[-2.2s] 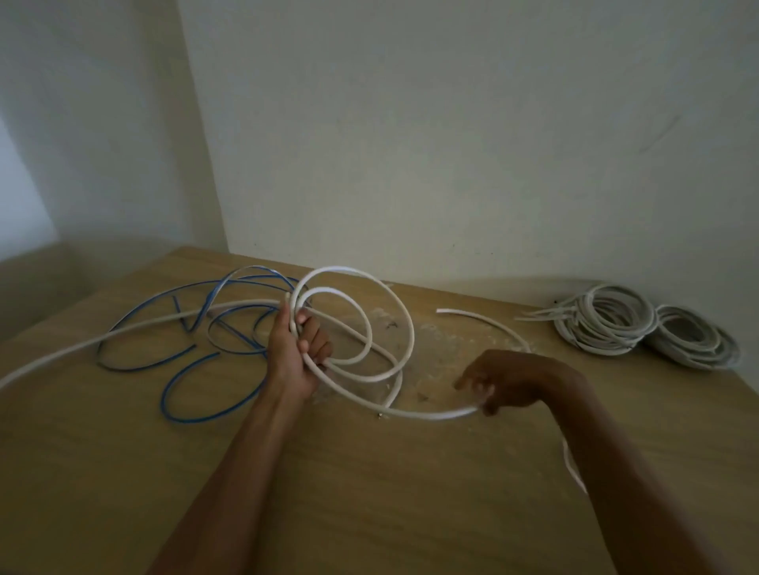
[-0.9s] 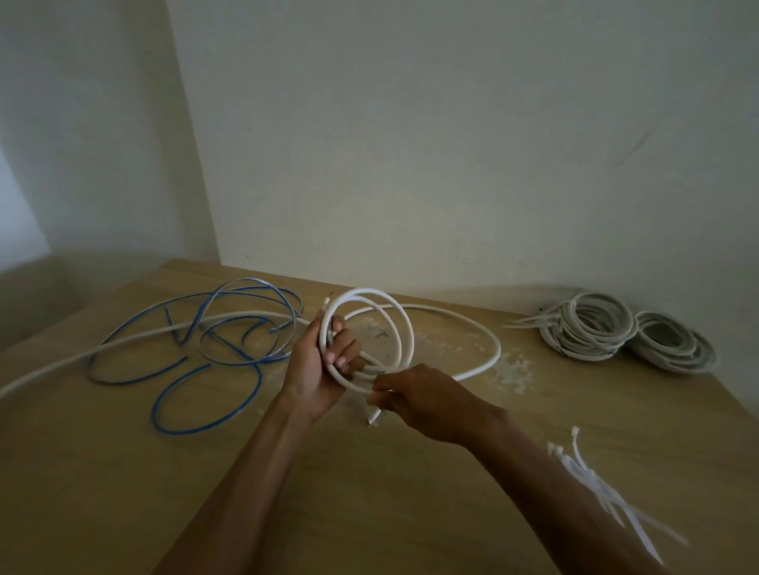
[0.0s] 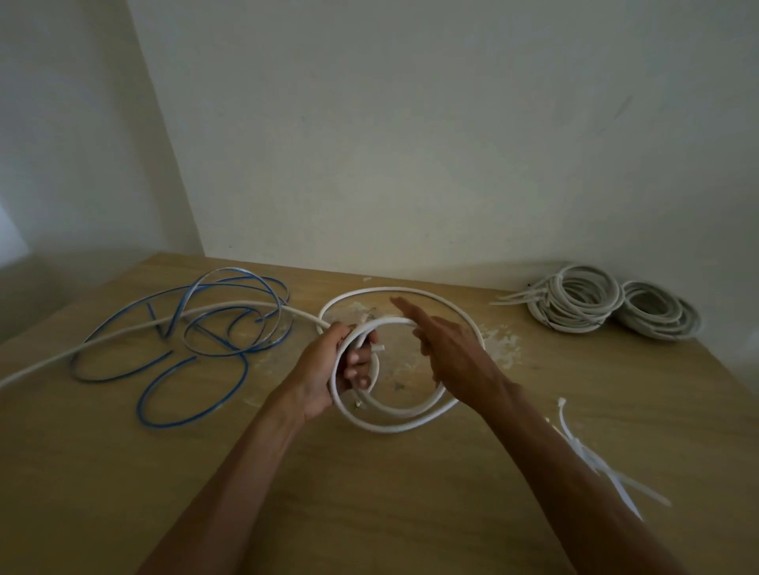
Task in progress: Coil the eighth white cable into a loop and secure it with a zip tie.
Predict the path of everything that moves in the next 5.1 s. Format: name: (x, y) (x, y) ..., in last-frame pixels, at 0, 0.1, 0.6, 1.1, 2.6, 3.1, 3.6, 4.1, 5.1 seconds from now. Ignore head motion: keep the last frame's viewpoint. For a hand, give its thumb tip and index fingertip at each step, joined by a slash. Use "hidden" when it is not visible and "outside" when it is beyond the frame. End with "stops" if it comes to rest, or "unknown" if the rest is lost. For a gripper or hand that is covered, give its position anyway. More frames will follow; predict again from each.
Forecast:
white cable: (394, 365) (394, 366) (389, 365) (390, 369) (368, 342) (372, 311) (347, 305) (374, 335) (398, 400)
left hand: (356, 329)/(375, 345) (357, 315)/(360, 351) (347, 328)/(350, 346) (337, 321)/(344, 348) (298, 315)/(306, 334) (315, 292)/(346, 317) (299, 281)/(302, 302) (326, 299)/(327, 326) (391, 331)/(378, 356)
right hand: (416, 341)/(395, 294) (412, 343)/(391, 296) (469, 359)/(488, 357) (471, 355)/(500, 357) (531, 263)/(515, 262) (347, 342)/(329, 321) (390, 385)/(377, 373) (459, 308)/(443, 298) (406, 336)/(388, 322)

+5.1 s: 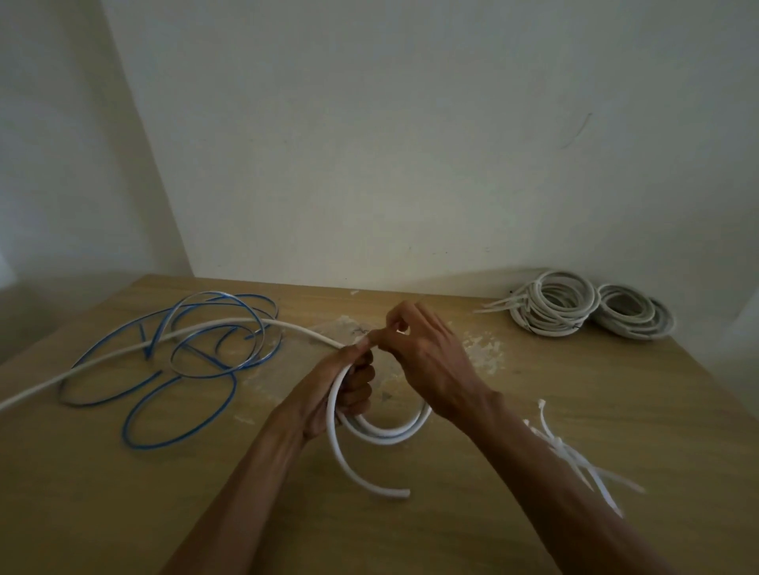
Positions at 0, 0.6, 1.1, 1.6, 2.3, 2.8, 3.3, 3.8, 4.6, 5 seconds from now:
white cable: (382, 409) (389, 391) (386, 421) (397, 414) (401, 381) (412, 387) (404, 385) (394, 380) (385, 373) (382, 367)
white zip tie: hidden hidden hidden hidden hidden (558, 462) (553, 453) (453, 358) (360, 335) (363, 343)
left hand: (371, 342)/(362, 367) (357, 327)/(359, 369) (355, 328)/(376, 364) (372, 323)/(387, 327) (360, 343)/(366, 372) (366, 350)/(372, 375) (360, 350)/(365, 374) (347, 353)/(351, 373) (349, 336)/(351, 365) (338, 337)/(345, 355)
right hand: (389, 346)/(371, 334) (396, 340)/(406, 338) (365, 342)/(370, 346) (402, 321)/(408, 359) (443, 338)/(428, 367) (504, 429)/(515, 406) (520, 426)/(513, 410) (457, 319)/(449, 311) (389, 364)/(391, 351) (387, 366)/(392, 362)

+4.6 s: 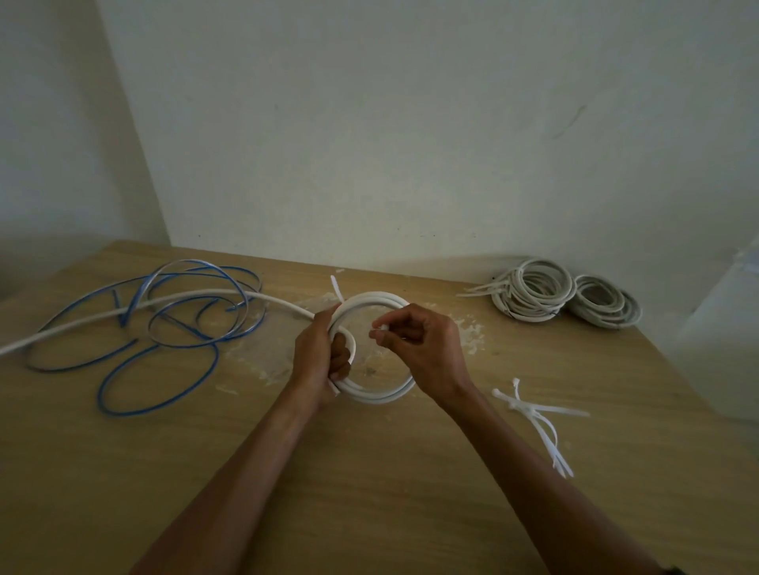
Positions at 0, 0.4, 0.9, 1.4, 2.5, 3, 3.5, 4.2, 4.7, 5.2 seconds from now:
white cable: (372, 347) (369, 342) (370, 354) (368, 353) (376, 365) (375, 360) (374, 360) (374, 359) (381, 359) (380, 355)
white zip tie: (350, 308) (352, 317) (358, 286) (349, 290) (375, 303) (373, 301) (373, 305) (373, 304) (381, 316) (381, 314)
left hand: (338, 309)/(340, 338) (326, 310)/(333, 328) (346, 306)/(356, 297) (341, 306)/(352, 300) (362, 311)/(380, 310) (368, 310)/(377, 304) (369, 310)/(376, 304) (373, 314)/(379, 307) stops
right hand: (378, 338)/(380, 325) (375, 340)/(380, 337) (377, 330)/(384, 315) (364, 345)/(367, 330) (377, 297)/(379, 280) (378, 299)/(382, 280) (378, 294)/(378, 283) (376, 300)/(376, 287) (380, 301)/(380, 298) (385, 301)/(382, 297)

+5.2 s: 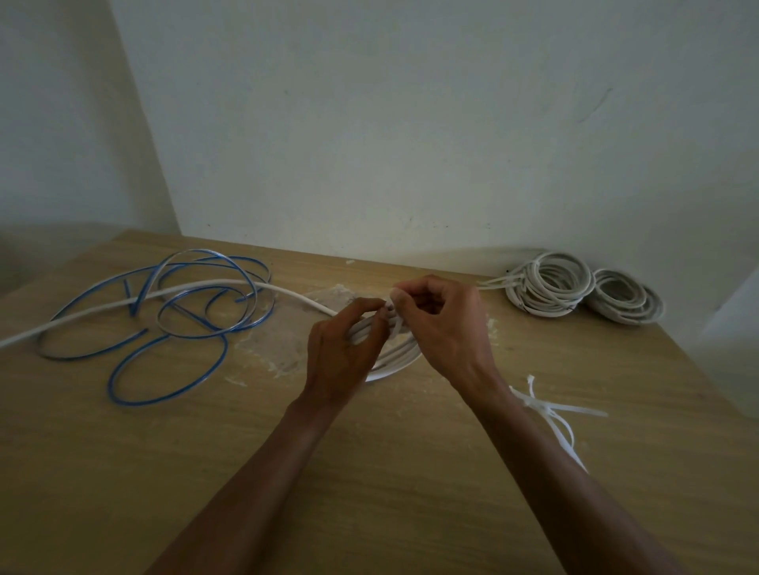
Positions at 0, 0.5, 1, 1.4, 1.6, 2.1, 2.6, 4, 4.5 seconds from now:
white cable: (391, 350) (399, 349) (392, 346) (393, 343) (393, 343) (392, 356) (418, 372) (398, 345) (425, 312)
white zip tie: (393, 308) (396, 311) (390, 307) (395, 320) (391, 310) (393, 303) (425, 309) (361, 288) (392, 268)
left hand: (384, 309)/(387, 304) (385, 313)/(390, 307) (379, 305)/(384, 302) (388, 311)/(388, 306) (382, 309)/(384, 303) (365, 292)/(378, 332) (399, 316)/(395, 352) (361, 295)/(350, 334) (378, 288)/(390, 304)
right hand: (398, 294)/(394, 290) (404, 299)/(397, 301) (398, 292)/(394, 283) (395, 302)/(390, 304) (390, 305)/(386, 298) (403, 288)/(402, 290) (434, 264)/(432, 266) (409, 294)/(412, 274) (449, 319)/(452, 300)

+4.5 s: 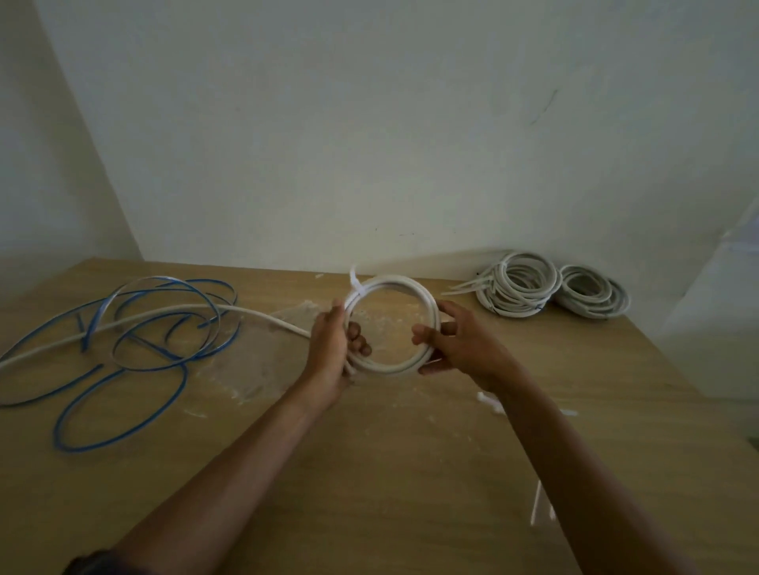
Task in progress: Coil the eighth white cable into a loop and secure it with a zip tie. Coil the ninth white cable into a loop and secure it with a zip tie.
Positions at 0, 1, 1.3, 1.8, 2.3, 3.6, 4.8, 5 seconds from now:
white cable: (390, 324) (532, 270) stops
thick white cable: (172, 309) (172, 309) (172, 309) (172, 309) (129, 314) (320, 246) (351, 251) (360, 233)
white zip tie: (356, 281) (499, 250) stops
left hand: (341, 303)/(355, 318) (478, 346)/(471, 322) (477, 346)/(470, 324) (424, 382)/(429, 363) (348, 355)/(337, 361) (285, 299)/(272, 343) (248, 313)/(261, 308) (282, 319)/(278, 304)
right hand: (414, 330)/(417, 309) (564, 284)/(562, 294) (568, 280)/(564, 290) (384, 330)/(392, 340) (344, 343)/(342, 353) (381, 285)/(378, 255) (393, 275)/(396, 307) (407, 267)/(416, 309)

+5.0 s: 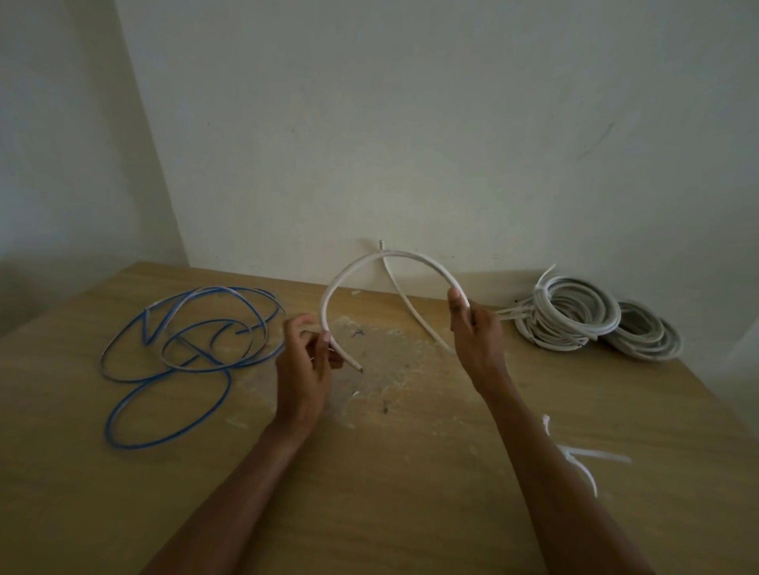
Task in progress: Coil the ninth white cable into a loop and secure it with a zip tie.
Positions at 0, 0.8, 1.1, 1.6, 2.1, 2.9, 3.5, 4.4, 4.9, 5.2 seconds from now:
thick white cable: (409, 256) (435, 275) (406, 296) (359, 346) (360, 357) (365, 359) (339, 346) (387, 337) (372, 336) (365, 345)
left hand: (325, 336)/(321, 321) (427, 401)/(404, 396) (346, 332)/(352, 372) (306, 323)/(330, 338) (299, 321)/(294, 341) (306, 314)/(319, 346) (255, 310)/(264, 337) (375, 350)/(369, 374) (344, 313)/(350, 359) (345, 319)/(381, 349)
right hand: (454, 293)/(459, 335) (473, 296)/(465, 326) (443, 335)/(435, 346) (332, 381)/(325, 363) (348, 389)/(356, 373) (356, 389)/(373, 391) (397, 338)/(426, 323) (435, 340)/(413, 348) (406, 304)/(400, 335) (376, 324)/(378, 326)

